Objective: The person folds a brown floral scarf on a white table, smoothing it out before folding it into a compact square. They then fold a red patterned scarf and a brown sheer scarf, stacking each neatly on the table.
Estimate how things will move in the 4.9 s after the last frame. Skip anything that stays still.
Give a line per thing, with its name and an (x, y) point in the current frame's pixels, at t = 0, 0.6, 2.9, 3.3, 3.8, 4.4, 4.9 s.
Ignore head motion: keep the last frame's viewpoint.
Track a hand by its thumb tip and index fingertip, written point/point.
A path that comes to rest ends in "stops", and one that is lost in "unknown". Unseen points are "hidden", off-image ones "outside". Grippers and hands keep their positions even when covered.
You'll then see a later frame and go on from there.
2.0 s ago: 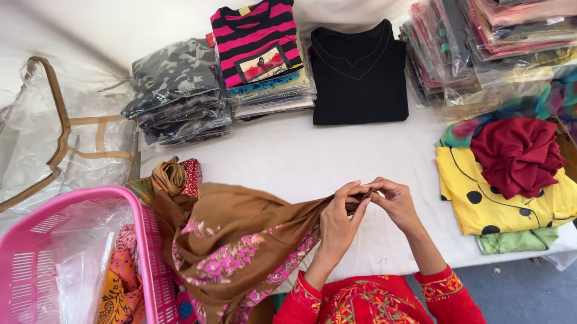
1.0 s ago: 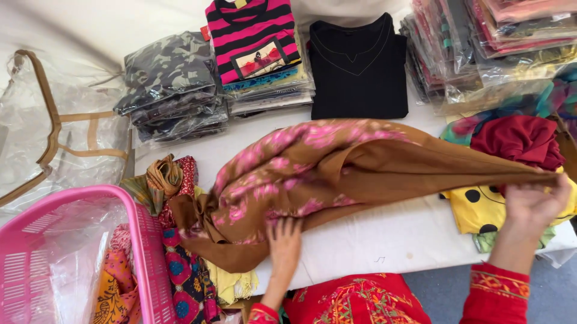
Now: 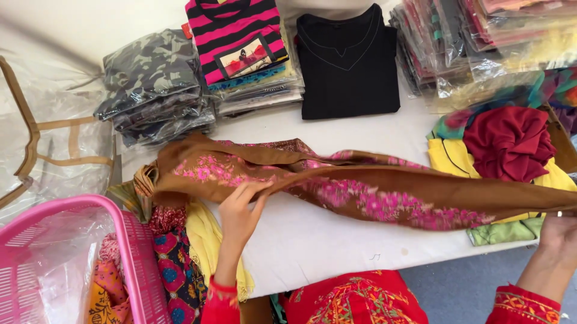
brown scarf with pink flowers: (338, 183) (298, 140) (341, 221) (327, 234) (333, 223) (335, 230) (322, 207)
left hand: (267, 193)/(268, 182) (267, 208)/(264, 210) (204, 230)/(202, 224) (213, 229)/(213, 215) (244, 191)/(243, 186) (255, 181)/(251, 179) (224, 160)/(225, 148)
right hand: outside (575, 160)/(565, 150) outside (574, 223)/(564, 206) (570, 241)/(557, 227) (565, 247)/(552, 236) (560, 214)/(549, 198)

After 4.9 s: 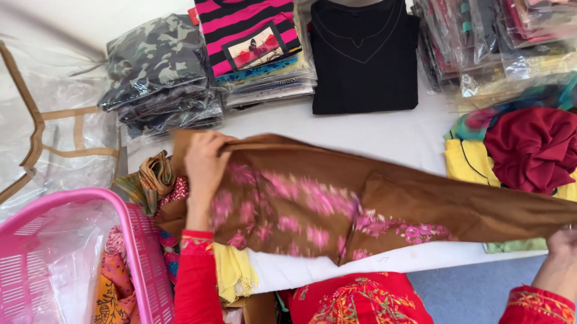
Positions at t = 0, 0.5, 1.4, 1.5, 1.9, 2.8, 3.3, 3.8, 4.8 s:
brown scarf with pink flowers: (329, 200) (306, 184) (314, 184) (305, 186) (310, 196) (320, 196) (318, 196) (307, 188) (270, 195)
left hand: (229, 152)/(230, 140) (200, 237)/(200, 226) (225, 252)/(226, 247) (249, 242)/(249, 237) (354, 234)/(349, 229) (338, 223)/(334, 215) (351, 233)/(337, 217) (240, 231)/(226, 225) (333, 228)/(325, 222)
right hand: outside/(569, 195) outside/(575, 188) (576, 186)/(569, 184) (552, 178)/(549, 182) (353, 240)/(346, 214) (395, 197)/(385, 192) (398, 195)/(389, 189) (459, 92)/(489, 73) (346, 218)/(343, 209)

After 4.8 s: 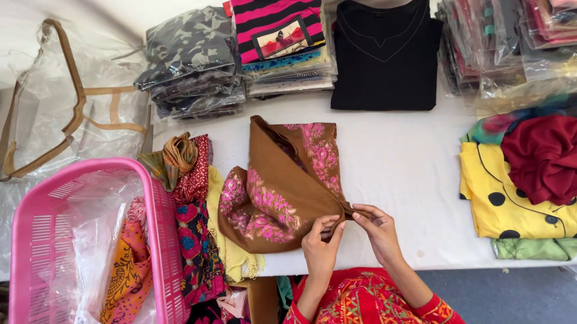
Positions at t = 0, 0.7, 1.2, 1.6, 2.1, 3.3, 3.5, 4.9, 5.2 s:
brown scarf with pink flowers: (284, 187) (285, 188) (281, 183) (279, 182) (290, 199) (330, 207) (330, 203) (309, 167) (323, 173)
left hand: (342, 224)/(335, 217) (346, 225)/(340, 220) (340, 224)/(333, 219) (344, 228)/(335, 222) (304, 201)/(293, 192) (254, 175)/(258, 158) (240, 164)/(253, 142) (351, 270)/(347, 267) (371, 271)/(369, 265)
right hand: (356, 217)/(354, 208) (351, 223)/(355, 207) (347, 227)/(350, 212) (340, 241)/(350, 217) (367, 239)/(371, 223) (470, 227)/(482, 216) (468, 215)/(480, 202) (420, 139)/(416, 134) (431, 137)/(425, 131)

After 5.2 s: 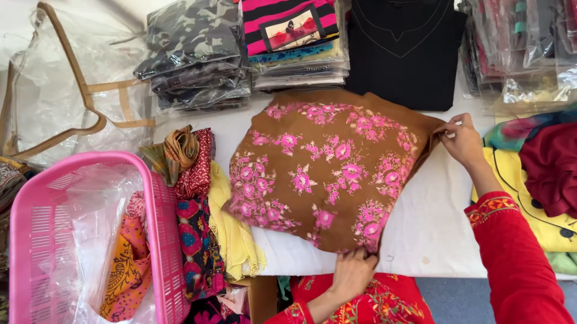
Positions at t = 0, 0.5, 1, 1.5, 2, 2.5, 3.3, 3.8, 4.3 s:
brown scarf with pink flowers: (326, 169) (331, 172) (346, 181) (353, 193) (348, 187) (358, 168) (355, 175) (355, 179) (354, 181)
left hand: (371, 271)/(369, 265) (383, 272)/(382, 267) (408, 273)/(405, 267) (435, 319)/(426, 286) (399, 264)/(406, 262) (299, 110)/(295, 107) (293, 163)/(280, 153) (303, 138)/(298, 129) (305, 151)/(301, 147)
right hand: (442, 136)/(436, 129) (438, 133)/(439, 136) (445, 140)/(446, 135) (459, 139)/(461, 134) (453, 142)/(454, 133) stops

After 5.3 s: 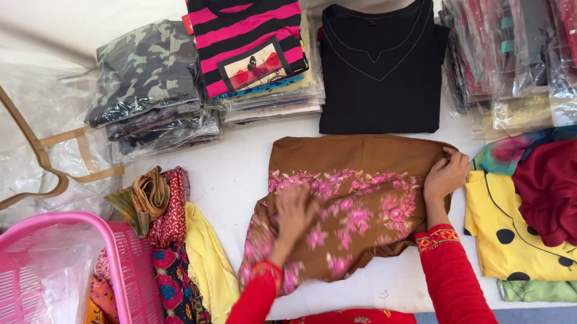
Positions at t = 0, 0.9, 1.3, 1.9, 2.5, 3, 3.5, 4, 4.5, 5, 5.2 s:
brown scarf with pink flowers: (347, 207) (342, 213) (341, 213) (346, 212) (308, 179) (256, 143) (297, 204) (298, 216) (304, 224) (315, 231) (317, 228)
left hand: (314, 204)/(298, 185) (278, 173)/(278, 167) (275, 175)/(266, 173) (282, 164)/(271, 153) (217, 150)/(205, 145) (170, 274)/(161, 262) (275, 307)/(276, 296) (289, 323)/(296, 311) outside/(304, 317) outside/(323, 314) outside/(328, 307)
right hand: (445, 160)/(446, 150) (445, 160)/(444, 151) (444, 160)/(444, 152) (446, 161)/(445, 153) (450, 107)/(467, 88) (447, 90)/(450, 75) (423, 165)/(415, 155) (419, 190)/(413, 183) (425, 210)/(418, 201) (441, 217)/(432, 208) (439, 224)/(433, 212)

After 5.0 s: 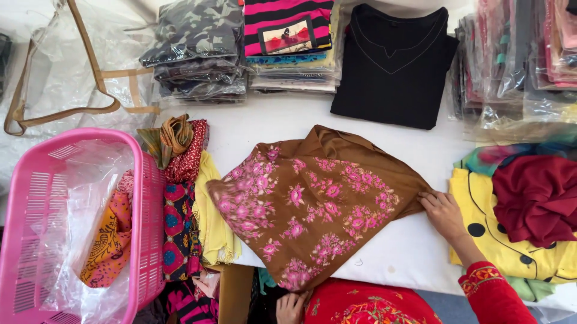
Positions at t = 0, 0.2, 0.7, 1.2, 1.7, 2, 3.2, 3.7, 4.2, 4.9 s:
left hand: (301, 298)/(305, 286) (303, 300)/(310, 283) (298, 168)/(305, 160) (301, 130)/(306, 118) (304, 139)/(316, 129) (331, 139)/(345, 125) (315, 158)/(323, 140) (314, 134)/(322, 131) (318, 141)/(311, 132) (326, 129)/(334, 123)
right hand: (428, 206)/(420, 197) (425, 213)/(421, 200) (427, 216)/(425, 202) stops

